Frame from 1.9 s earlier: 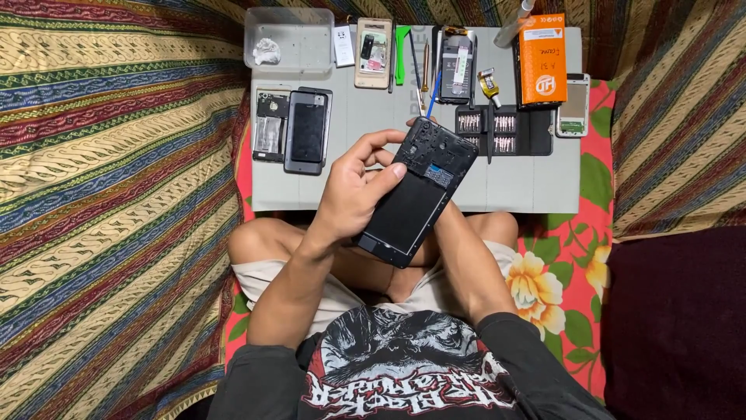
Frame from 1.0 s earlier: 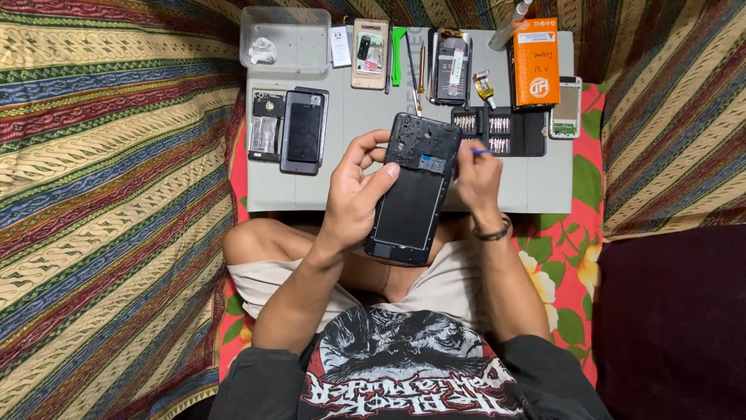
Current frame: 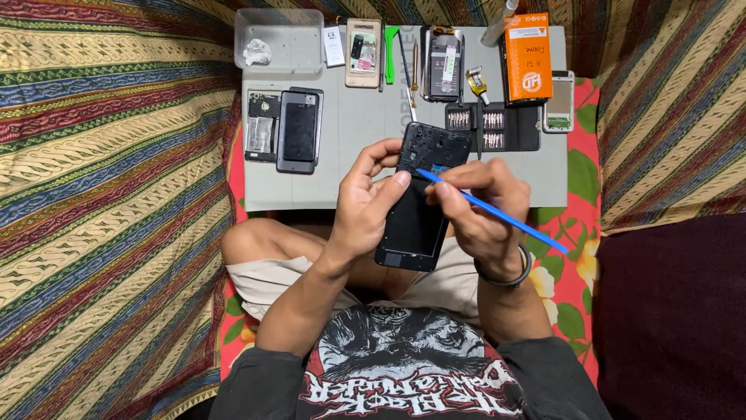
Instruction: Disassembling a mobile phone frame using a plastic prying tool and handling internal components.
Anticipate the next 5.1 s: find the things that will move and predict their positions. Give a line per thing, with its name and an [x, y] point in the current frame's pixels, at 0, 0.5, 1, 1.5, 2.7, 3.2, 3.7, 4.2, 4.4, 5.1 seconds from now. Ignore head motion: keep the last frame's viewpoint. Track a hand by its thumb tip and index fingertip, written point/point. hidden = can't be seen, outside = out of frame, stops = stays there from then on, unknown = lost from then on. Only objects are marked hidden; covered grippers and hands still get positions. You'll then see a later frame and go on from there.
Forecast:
right hand: [440, 183]/[454, 186] [437, 176]/[444, 186] [437, 178]/[443, 186] [440, 177]/[446, 188] [433, 178]/[440, 186] stops

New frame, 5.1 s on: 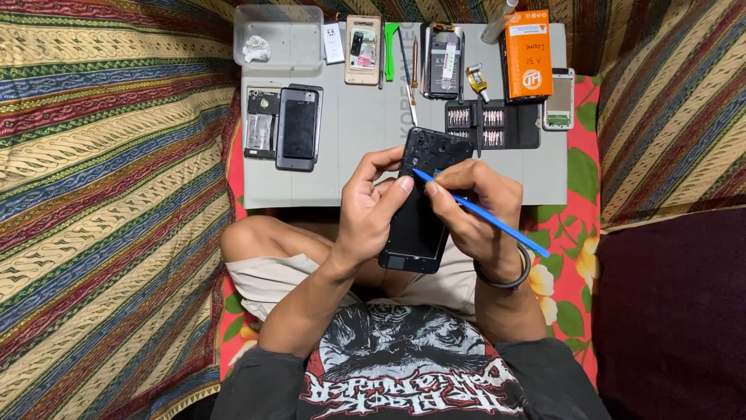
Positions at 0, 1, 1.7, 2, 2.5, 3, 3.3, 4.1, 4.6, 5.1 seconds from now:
black phone with exposed back: [425, 199] [425, 202] [421, 212] stops
right hand: [431, 182]/[436, 187] [431, 185]/[436, 187] [447, 179]/[459, 179] [441, 183]/[448, 187] [438, 186]/[445, 188] [437, 184]/[443, 186] [441, 185]/[445, 188] [436, 187]/[441, 189] [438, 189]/[445, 191] [434, 190]/[439, 190]

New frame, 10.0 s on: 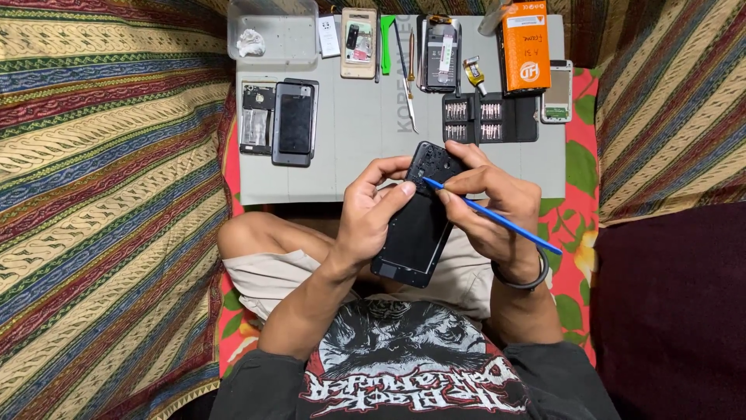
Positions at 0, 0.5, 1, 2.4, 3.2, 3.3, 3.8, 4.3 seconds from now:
blue plastic prying tool: [493, 216] [489, 219] [494, 218] [556, 179] [510, 180] [506, 180] [502, 184] [497, 183]
right hand: [440, 188]/[445, 188] [437, 192]/[443, 194] [442, 190]/[446, 190] [573, 178]/[579, 140] [455, 165]/[453, 169] [451, 163]/[449, 170] [447, 163]/[442, 173] [442, 162]/[439, 171]

